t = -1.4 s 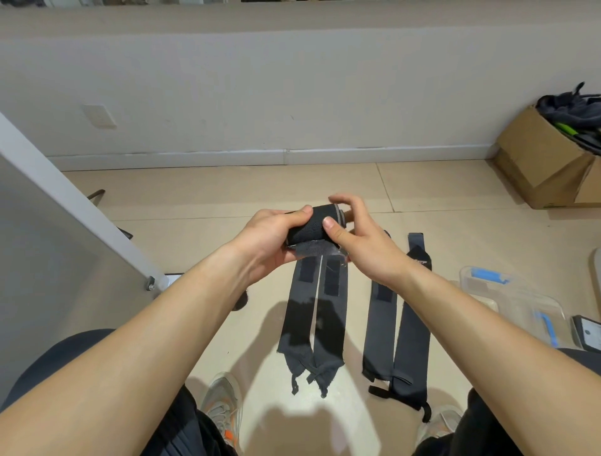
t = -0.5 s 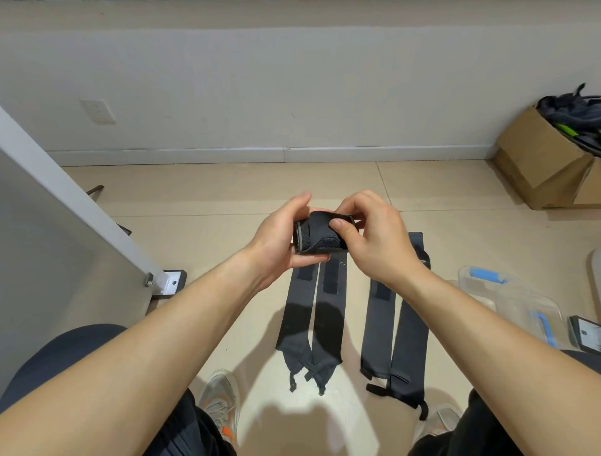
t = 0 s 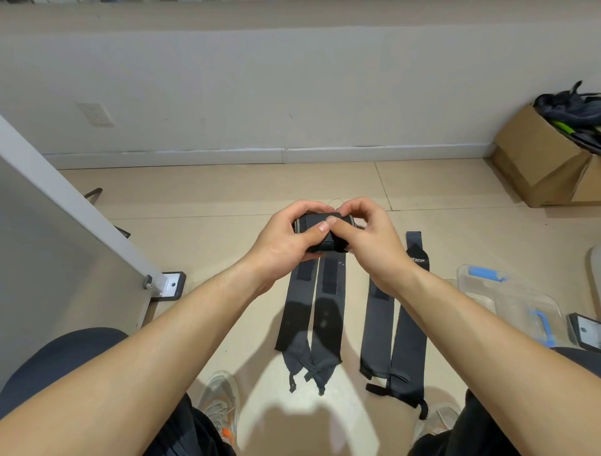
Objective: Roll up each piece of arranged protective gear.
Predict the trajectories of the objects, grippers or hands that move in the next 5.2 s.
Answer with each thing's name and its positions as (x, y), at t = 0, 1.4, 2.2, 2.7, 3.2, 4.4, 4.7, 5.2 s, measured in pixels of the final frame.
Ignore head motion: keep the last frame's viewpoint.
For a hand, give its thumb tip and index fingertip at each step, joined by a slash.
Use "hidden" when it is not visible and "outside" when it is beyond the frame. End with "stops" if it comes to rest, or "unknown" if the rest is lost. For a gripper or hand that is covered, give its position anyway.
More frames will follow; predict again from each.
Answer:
black wrist wrap with grey stripes: (323, 232) (305, 251) (248, 314) (223, 317) stops
dark grey wrist wrap with yellow logo: (297, 310) (297, 310) (297, 310) (297, 310) (297, 310) (295, 280) (288, 275) (293, 273)
left hand: (328, 222)/(333, 212) (294, 221)/(295, 236) (234, 331)/(237, 321) (216, 333)/(218, 320) (254, 341)/(259, 339) (289, 301)/(285, 305) (286, 257)/(287, 260) (297, 183)/(309, 193)
right hand: (327, 218)/(335, 214) (305, 232)/(314, 250) (235, 312)/(250, 309) (221, 324)/(227, 311) (284, 321)/(285, 317) (313, 311)/(303, 299) (317, 276)/(298, 263) (315, 185)/(311, 181)

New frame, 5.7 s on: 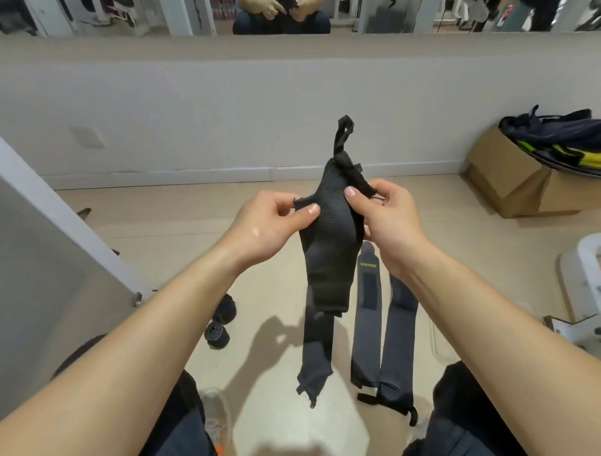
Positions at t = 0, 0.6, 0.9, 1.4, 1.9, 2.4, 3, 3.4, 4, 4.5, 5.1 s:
dark grey wrist wrap with yellow logo: (332, 240) (333, 245) (338, 249) (328, 255) (329, 247) (324, 246) (332, 248) (333, 251) (327, 259) (324, 262) (329, 260)
left hand: (320, 204)/(312, 225) (317, 190)/(339, 206) (333, 209)/(336, 208) (324, 209)/(328, 207) (314, 198)/(315, 192) (312, 202)/(319, 190) (316, 204)/(322, 183) (316, 215)/(330, 209) (330, 220)/(324, 207) (329, 225)/(324, 210) (321, 206)/(328, 203)
right hand: (347, 191)/(346, 193) (348, 193)/(355, 196) (350, 189)/(358, 196) (341, 205)/(340, 202) (346, 195)/(333, 202) (344, 200)/(343, 197) (346, 202)/(348, 188) (349, 206)/(351, 191) (353, 200)/(336, 196) (330, 216)/(327, 197) (338, 216)/(339, 202)

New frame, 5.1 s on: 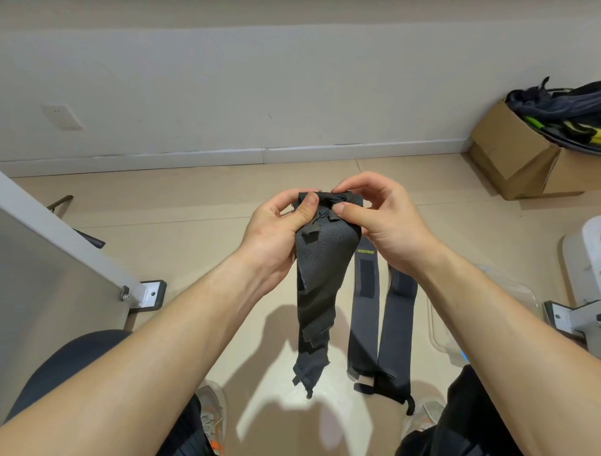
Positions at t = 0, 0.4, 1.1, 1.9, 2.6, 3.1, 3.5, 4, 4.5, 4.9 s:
dark grey wrist wrap with yellow logo: (324, 254) (316, 252) (327, 253) (315, 258) (311, 249) (315, 251) (318, 253) (323, 254) (330, 255) (316, 255)
left hand: (314, 197)/(321, 195) (319, 208)/(319, 203) (322, 218)/(314, 196) (316, 214)/(322, 206) (306, 203)/(311, 200) (314, 211)/(319, 208) (312, 210)/(321, 206) (323, 217)/(325, 208) (329, 219)/(328, 210) (309, 199)/(312, 211)
right hand: (333, 209)/(334, 194) (334, 217)/(333, 208) (325, 206)/(323, 211) (325, 214)/(327, 201) (341, 211)/(343, 204) (327, 233)/(342, 203) (321, 213)/(327, 206) (328, 225)/(332, 212) (334, 217)/(335, 211) (328, 213)/(325, 201)

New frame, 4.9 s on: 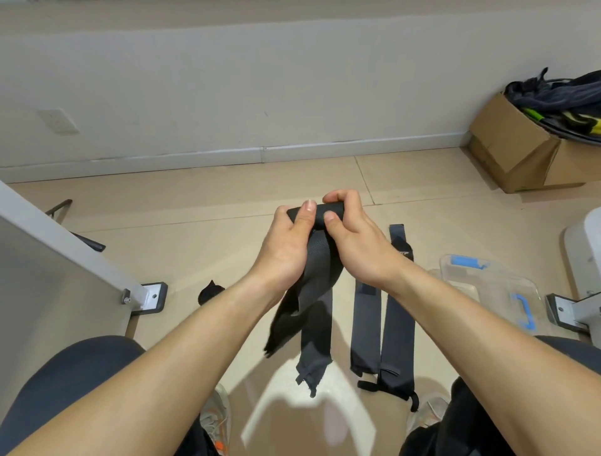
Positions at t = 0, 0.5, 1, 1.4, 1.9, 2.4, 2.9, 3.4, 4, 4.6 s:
dark grey wrist wrap with yellow logo: (316, 254) (326, 249) (309, 253) (319, 245) (315, 247) (311, 247) (311, 248) (309, 247) (316, 246) (304, 233)
left hand: (307, 197)/(311, 209) (318, 216)/(313, 209) (313, 211)/(310, 208) (314, 195)/(330, 219) (314, 219)/(310, 205) (316, 190)/(321, 209) (318, 219)/(313, 204) (313, 206)/(309, 207) (318, 200)/(308, 212) (286, 194)/(281, 198)
right hand: (327, 211)/(323, 199) (329, 202)/(323, 208) (325, 196)/(315, 212) (323, 204)/(320, 210) (325, 190)/(307, 212) (327, 200)/(325, 203) (328, 190)/(317, 210) (319, 203)/(317, 202) (326, 201)/(323, 201) (313, 207)/(302, 216)

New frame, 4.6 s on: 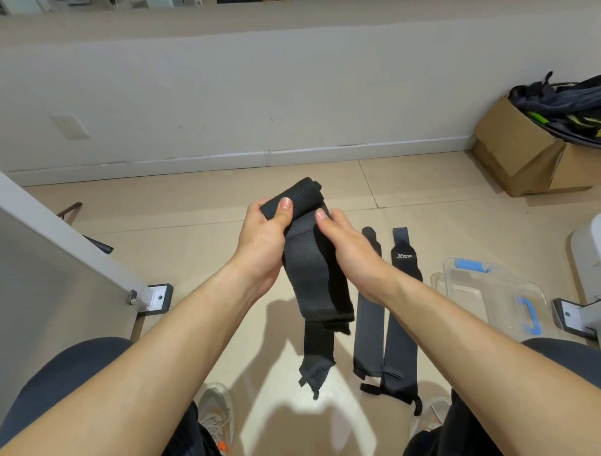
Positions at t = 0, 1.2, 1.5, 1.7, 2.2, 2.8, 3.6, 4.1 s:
dark grey wrist wrap with yellow logo: (306, 235) (315, 245) (311, 241) (310, 240) (327, 246) (317, 239) (298, 227) (278, 217)
left hand: (288, 197)/(284, 200) (314, 196)/(325, 215) (306, 201)/(293, 204) (307, 203)/(291, 200) (329, 224)/(314, 203) (319, 209)/(304, 203) (291, 189)/(282, 200) (257, 181)/(240, 183)
right hand: (315, 210)/(304, 218) (326, 206)/(318, 215) (324, 206)/(311, 213) (316, 206)/(313, 214) (337, 200)/(312, 225) (335, 196)/(305, 216) (310, 220)/(306, 228) (305, 240)/(317, 246)

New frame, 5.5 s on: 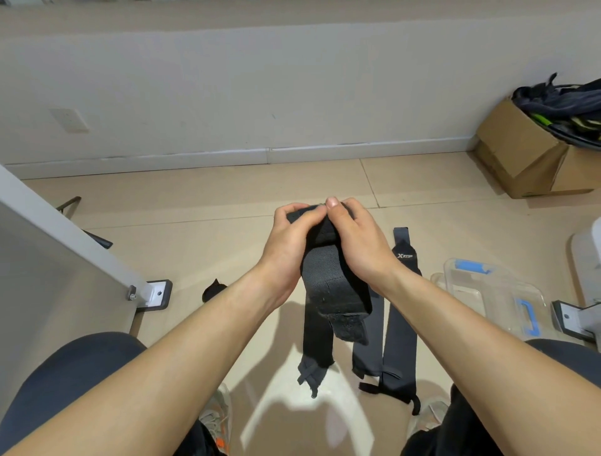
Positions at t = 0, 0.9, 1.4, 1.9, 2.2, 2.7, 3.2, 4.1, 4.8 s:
dark grey wrist wrap with yellow logo: (324, 244) (329, 234) (331, 231) (298, 215) (279, 203) (300, 216) (322, 231) (312, 223) (315, 230)
left hand: (327, 210)/(313, 206) (329, 204)/(322, 206) (338, 215)/(324, 202) (290, 183)/(283, 189) (269, 173)/(258, 179) (296, 205)/(289, 191) (327, 218)/(324, 195) (318, 190)/(315, 202) (317, 218)/(316, 207)
right hand: (328, 195)/(326, 220) (333, 191)/(321, 207) (341, 200)/(326, 208) (329, 203)/(323, 216) (305, 243)/(315, 258) (329, 214)/(328, 207) (338, 196)/(321, 211) (329, 197)/(326, 189) (333, 227)/(321, 225)

